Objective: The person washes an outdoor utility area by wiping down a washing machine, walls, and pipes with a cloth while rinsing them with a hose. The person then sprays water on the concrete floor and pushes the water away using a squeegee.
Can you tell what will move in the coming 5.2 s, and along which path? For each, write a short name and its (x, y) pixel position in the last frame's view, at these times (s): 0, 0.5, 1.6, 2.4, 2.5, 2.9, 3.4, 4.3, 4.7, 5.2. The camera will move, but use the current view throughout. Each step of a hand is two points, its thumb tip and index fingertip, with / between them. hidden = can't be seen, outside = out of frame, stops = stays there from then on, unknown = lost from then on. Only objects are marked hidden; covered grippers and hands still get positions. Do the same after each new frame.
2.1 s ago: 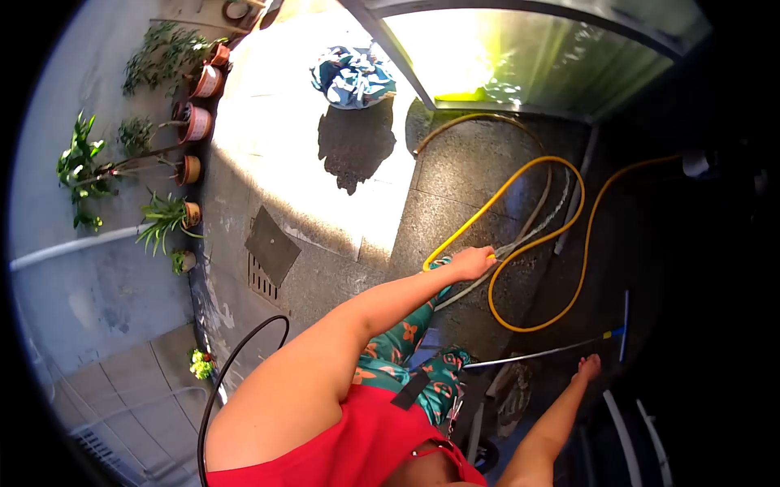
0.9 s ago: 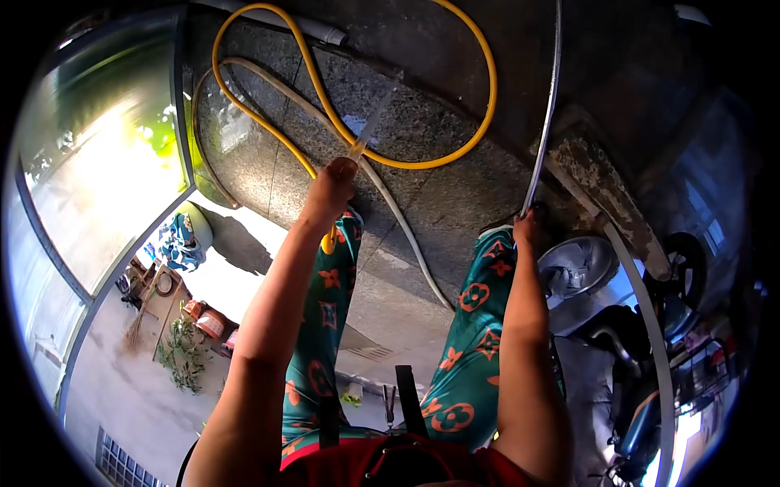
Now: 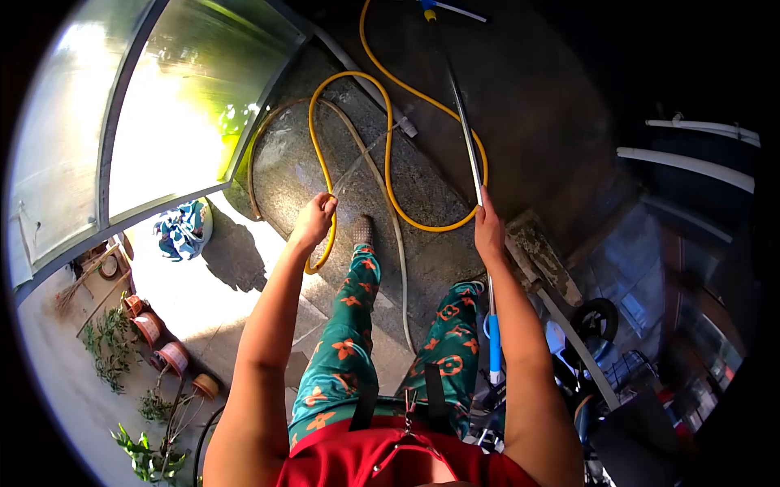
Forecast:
yellow garden hose: (363, 75) (319, 75) (344, 88) (407, 279) (410, 285) (434, 301) (411, 294) (399, 125) (383, 115) (368, 106)
long-handled floor squeegee: (467, 134) (480, 200) (470, 119) (537, 350) (529, 354) (584, 227) (562, 362) (536, 297) (561, 363) (503, 343)
left hand: (337, 200)/(331, 202) (261, 202)/(262, 200) (207, 108)/(217, 113) (440, 189)/(429, 191) (443, 202)/(433, 201) (468, 239)/(457, 226) (479, 254)/(472, 240) (309, 159)/(297, 173) (305, 171)/(300, 183) (269, 174)/(266, 184)
right hand: (480, 208)/(485, 187) (500, 302)/(509, 276) (481, 214)/(486, 185) (468, 435)/(485, 422) (474, 430)/(490, 416) (546, 302)/(555, 281) (494, 432)/(510, 420) (509, 396)/(522, 380) (505, 471)/(520, 459) (522, 464)/(524, 447)

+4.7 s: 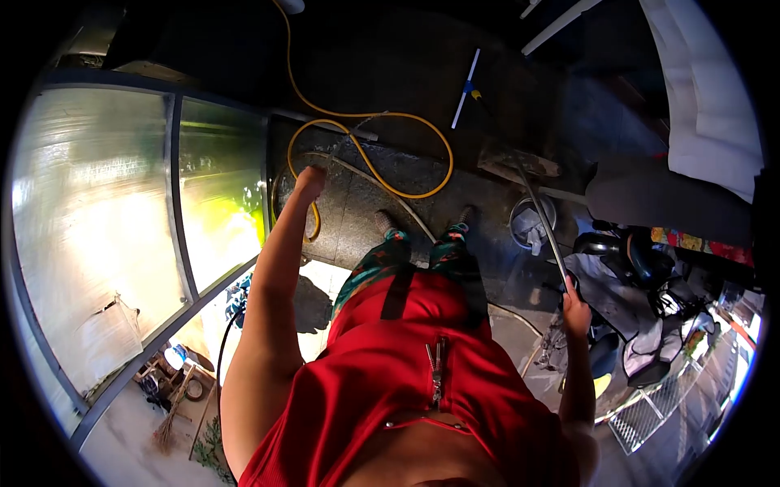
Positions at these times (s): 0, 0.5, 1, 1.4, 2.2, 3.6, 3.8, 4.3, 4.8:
yellow garden hose: (342, 127) (333, 126) (328, 126) (333, 125) (314, 121) (316, 103) (312, 102) (310, 100) (296, 106)
long-handled floor squeegee: (530, 189) (480, 198) (467, 219) (427, 171) (456, 217) (441, 215) (406, 185) (415, 182) (376, 174)
left hand: (322, 172)/(322, 182) (304, 183)/(305, 191) (301, 185)/(302, 188) (307, 181)/(308, 187) (283, 167)/(285, 171) (314, 172)/(311, 174) (306, 173)/(302, 174) (281, 175)/(281, 182) (262, 178)/(263, 177)
right hand: (565, 295)/(568, 278) (574, 282)/(557, 262) (537, 313)/(535, 285) (465, 247)/(469, 227) (522, 321)/(522, 303) (502, 298)/(501, 278) (453, 245)/(451, 226) (478, 234)/(470, 214) (427, 222)/(422, 204)

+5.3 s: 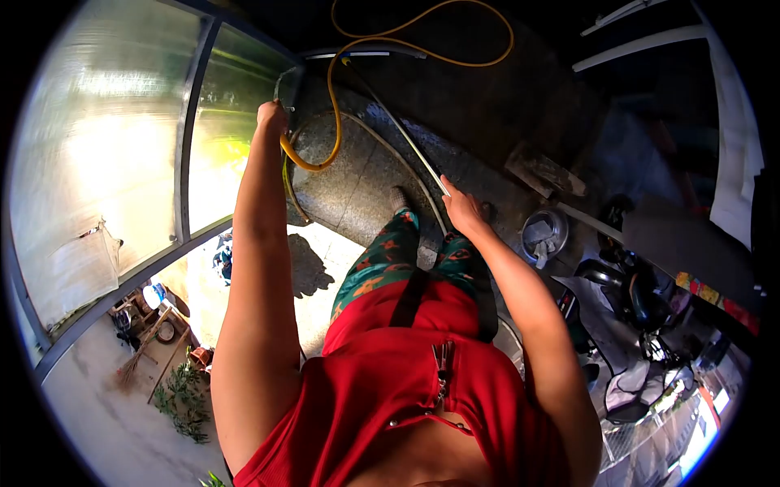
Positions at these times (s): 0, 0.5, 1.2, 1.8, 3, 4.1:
yellow garden hose: (338, 54) (346, 52) (357, 53) (347, 56) (357, 52) (368, 44)
long-handled floor squeegee: (405, 134) (478, 159) (485, 163) (490, 152) (478, 144) (563, 204)
left hand: (282, 103)/(285, 114) (290, 107)/(296, 114) (298, 108)/(301, 113) (302, 112)/(304, 117) (308, 110)/(308, 118) (353, 109)/(354, 117)
right hand: (446, 199)/(445, 178) (533, 246)/(531, 220) (536, 242)/(533, 217) (547, 248)/(548, 223) (541, 226)/(536, 201) (607, 313)/(601, 285)

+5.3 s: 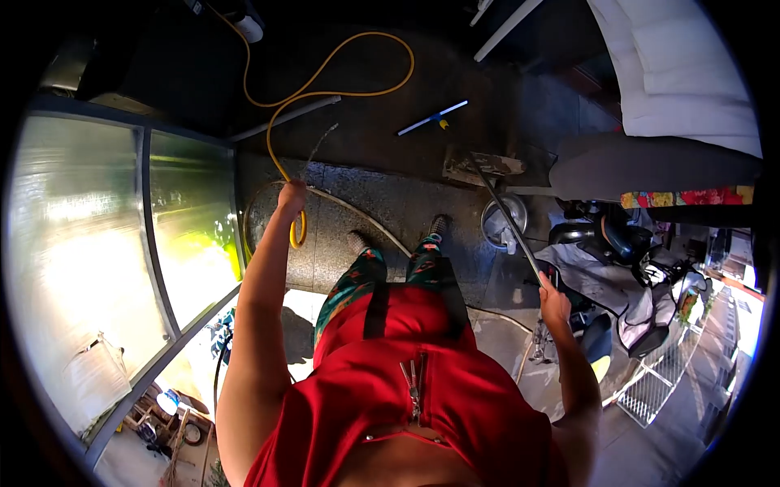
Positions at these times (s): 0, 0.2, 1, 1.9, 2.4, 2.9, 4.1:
yellow garden hose: (278, 112) (271, 111) (256, 133) (245, 138) (265, 115) (267, 123) (288, 128)
long-handled floor squeegee: (497, 202) (449, 176) (395, 164) (398, 159) (454, 170) (506, 174) (518, 182)
left hand: (302, 182)/(304, 190) (294, 175)/(295, 182) (211, 180)/(219, 189) (163, 117)/(168, 122) (282, 146)/(284, 151) (384, 158)/(381, 158) (410, 139)/(411, 141)
right hand: (541, 289)/(542, 272) (492, 266)/(492, 250) (466, 259)/(468, 242) (467, 266)/(469, 250) (480, 267)/(486, 253) (502, 248)/(509, 239) (510, 249)/(521, 237)

